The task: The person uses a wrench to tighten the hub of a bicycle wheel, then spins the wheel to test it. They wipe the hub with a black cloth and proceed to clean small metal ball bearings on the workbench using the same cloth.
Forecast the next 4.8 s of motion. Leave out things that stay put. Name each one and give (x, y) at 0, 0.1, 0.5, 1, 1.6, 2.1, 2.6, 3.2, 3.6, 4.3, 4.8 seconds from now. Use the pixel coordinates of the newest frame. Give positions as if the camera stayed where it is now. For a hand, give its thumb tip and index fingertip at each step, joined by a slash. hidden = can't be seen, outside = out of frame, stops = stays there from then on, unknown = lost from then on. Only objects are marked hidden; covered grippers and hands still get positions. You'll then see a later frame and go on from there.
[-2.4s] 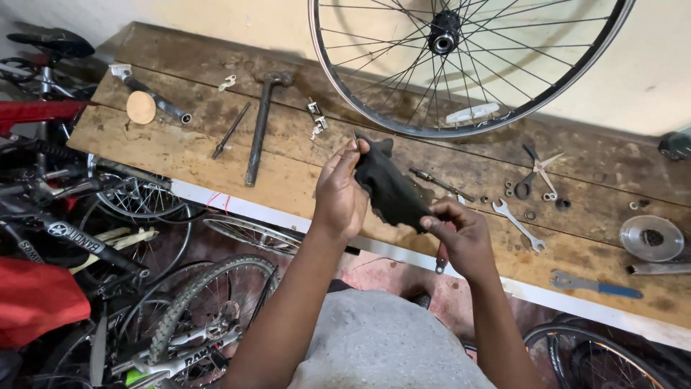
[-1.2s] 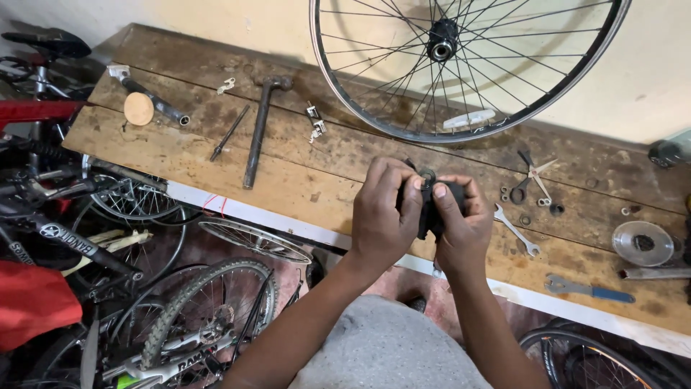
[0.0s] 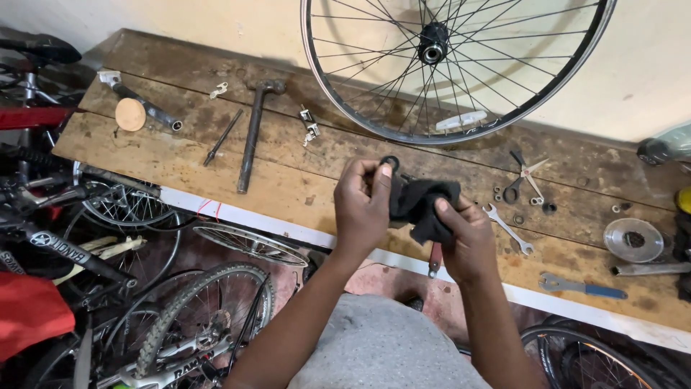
black cloth: (423, 205) (421, 205) (415, 208) (447, 202) (438, 212) (438, 220) (438, 225) (443, 237) (449, 224) (453, 235) (443, 226)
small dark metal ring: (389, 163) (379, 162) (355, 155) (392, 169) (420, 181) (443, 192) (442, 196) hidden hidden hidden hidden
left hand: (384, 168)/(384, 173) (375, 168)/(376, 174) (354, 162)/(358, 170) (388, 174)/(388, 177) (426, 191)/(425, 195) (434, 192)/(437, 197) (434, 194)/(436, 201) (437, 210)/(441, 214) (445, 190)/(446, 194) (446, 204)/(443, 206) (433, 192)/(439, 177)
right hand: (439, 198)/(434, 201) (446, 203)/(439, 193) (480, 201)/(468, 195) (504, 196)/(483, 181) (448, 202)/(449, 193) (445, 204)/(444, 202) (446, 205)/(446, 202) (439, 213)/(443, 215) (466, 193)/(461, 197) (456, 203)/(455, 210) (469, 194)/(461, 196)

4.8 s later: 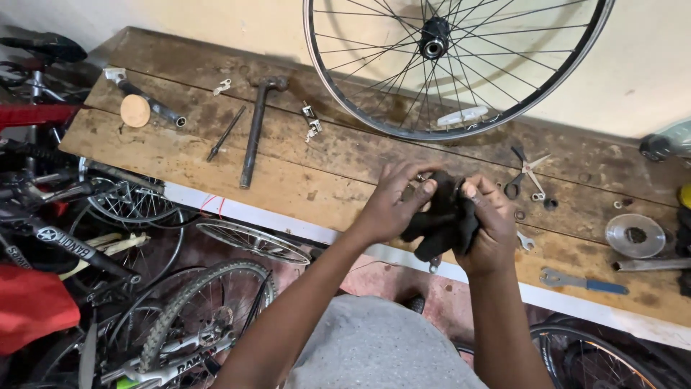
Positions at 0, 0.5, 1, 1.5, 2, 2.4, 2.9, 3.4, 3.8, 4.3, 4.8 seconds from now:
black cloth: (443, 218) (426, 205) (417, 216) (418, 224) (421, 218) (417, 219) (426, 220) (411, 207) (428, 200) (418, 198) (422, 225)
small dark metal ring: hidden hidden hidden hidden hidden hidden hidden (394, 170) (414, 188) (417, 189) (427, 188)
left hand: (433, 185)/(439, 171) (406, 183)/(419, 179) (426, 194)/(431, 191) (411, 200)/(420, 194) (416, 194)/(421, 191) (409, 208)/(416, 203) (414, 195)/(421, 189) (385, 178)/(394, 168) (402, 185)/(405, 182) (413, 190)/(415, 186) (421, 205)/(426, 203)
right hand: (468, 186)/(461, 189) (461, 185)/(456, 189) (444, 193)/(438, 200) (440, 199)/(434, 207) (440, 193)/(431, 199) (425, 204)/(423, 207) (455, 194)/(447, 199) (464, 213)/(459, 214) (469, 199)/(462, 194) (441, 207)/(435, 192) (434, 207)/(436, 209)

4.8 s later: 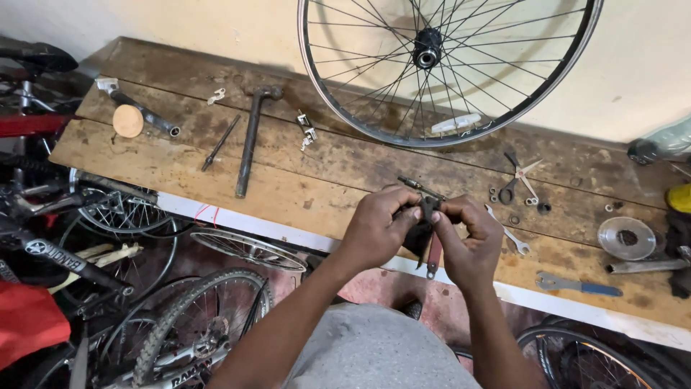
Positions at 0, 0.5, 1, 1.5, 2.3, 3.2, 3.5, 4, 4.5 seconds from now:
black cloth: (421, 229) (412, 215) (409, 212) (409, 201) (407, 231) (399, 237) (390, 243) (407, 226) (410, 222)
left hand: (419, 210)/(424, 208) (400, 184)/(404, 181) (404, 191)/(406, 179) (407, 185)/(401, 172) (407, 199)/(412, 202) (415, 196)/(422, 200) (415, 206)/(417, 210) (419, 205)/(420, 211) (419, 193)/(420, 194)
right hand: (432, 211)/(434, 213) (435, 196)/(437, 199) (425, 197)/(428, 202) (422, 197)/(422, 202) (421, 203)/(420, 208) (424, 202)/(427, 207) (418, 206)/(422, 210) (424, 210)/(428, 215) (427, 193)/(429, 199)

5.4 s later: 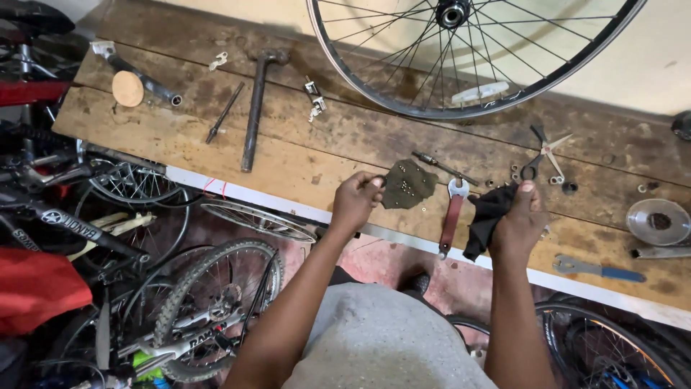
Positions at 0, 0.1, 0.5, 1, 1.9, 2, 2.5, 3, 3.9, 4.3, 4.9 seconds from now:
black cloth: (487, 217) (484, 216) (466, 218) (466, 199) (474, 210) stops
small dark metal ring: (379, 183) (378, 187) (381, 186) (363, 169) (357, 170) (357, 171) (361, 150) stops
olive rag with ball bearings: (408, 184) (408, 184) (408, 184) (408, 184) (408, 184) (408, 184) (408, 184) (405, 182) (399, 178) (406, 170) (402, 170)
left hand: (378, 181)/(382, 180) (379, 188)/(382, 183) (387, 185)/(387, 180) (366, 167)/(368, 165) (357, 173)/(357, 162) (360, 176)/(358, 165) (362, 150)/(365, 148) (374, 180)/(375, 168) (381, 194)/(378, 174) (378, 194)/(379, 176) (379, 193)/(384, 180)
right hand: (528, 184)/(510, 198) (531, 181)/(507, 203) (474, 192)/(484, 202) (450, 190)/(463, 179) (419, 200)/(427, 198) (419, 202)/(426, 200) (426, 200)/(432, 198) (430, 188)/(440, 185) (412, 180)/(415, 174) (386, 184)/(384, 181) (395, 194)/(395, 187)

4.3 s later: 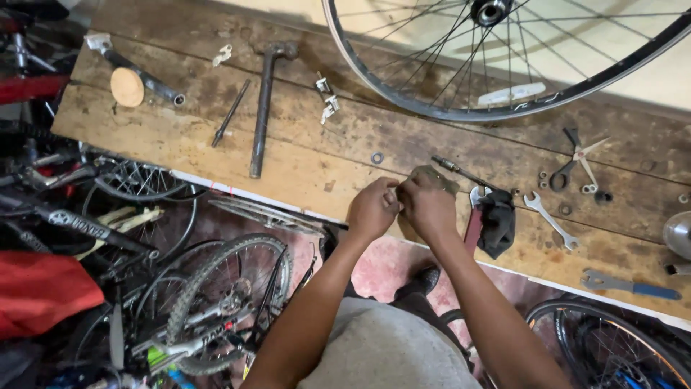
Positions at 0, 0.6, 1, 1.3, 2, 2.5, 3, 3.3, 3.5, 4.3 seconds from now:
left hand: (395, 204)/(396, 184) (396, 204)/(402, 190) (395, 195)/(401, 187) (400, 198)/(400, 196) (402, 201)/(394, 188) (400, 199)/(394, 190) (401, 198)/(391, 192) (397, 203)/(393, 205) (399, 203)/(394, 201) (408, 203)/(401, 202)
right hand: (403, 193)/(402, 189) (414, 205)/(414, 198) (422, 215)/(426, 208) (421, 218)/(420, 208) (412, 218)/(410, 210) (415, 217)/(414, 207) (413, 226)/(415, 213) (415, 230)/(416, 223) (425, 227)/(432, 222) (427, 221)/(430, 218)

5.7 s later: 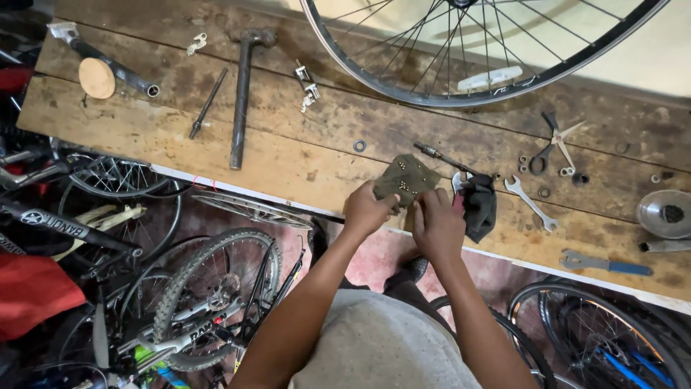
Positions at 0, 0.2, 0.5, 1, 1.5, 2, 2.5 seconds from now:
left hand: (395, 192)/(387, 188) (396, 196)/(384, 185) (391, 198)/(383, 182) (383, 184)/(387, 190) stops
right hand: (415, 203)/(417, 200) (415, 202)/(418, 199) (428, 197)/(431, 188) (409, 177)/(399, 163) (415, 183)/(407, 176) (412, 162)/(411, 162) (413, 173)/(411, 166)

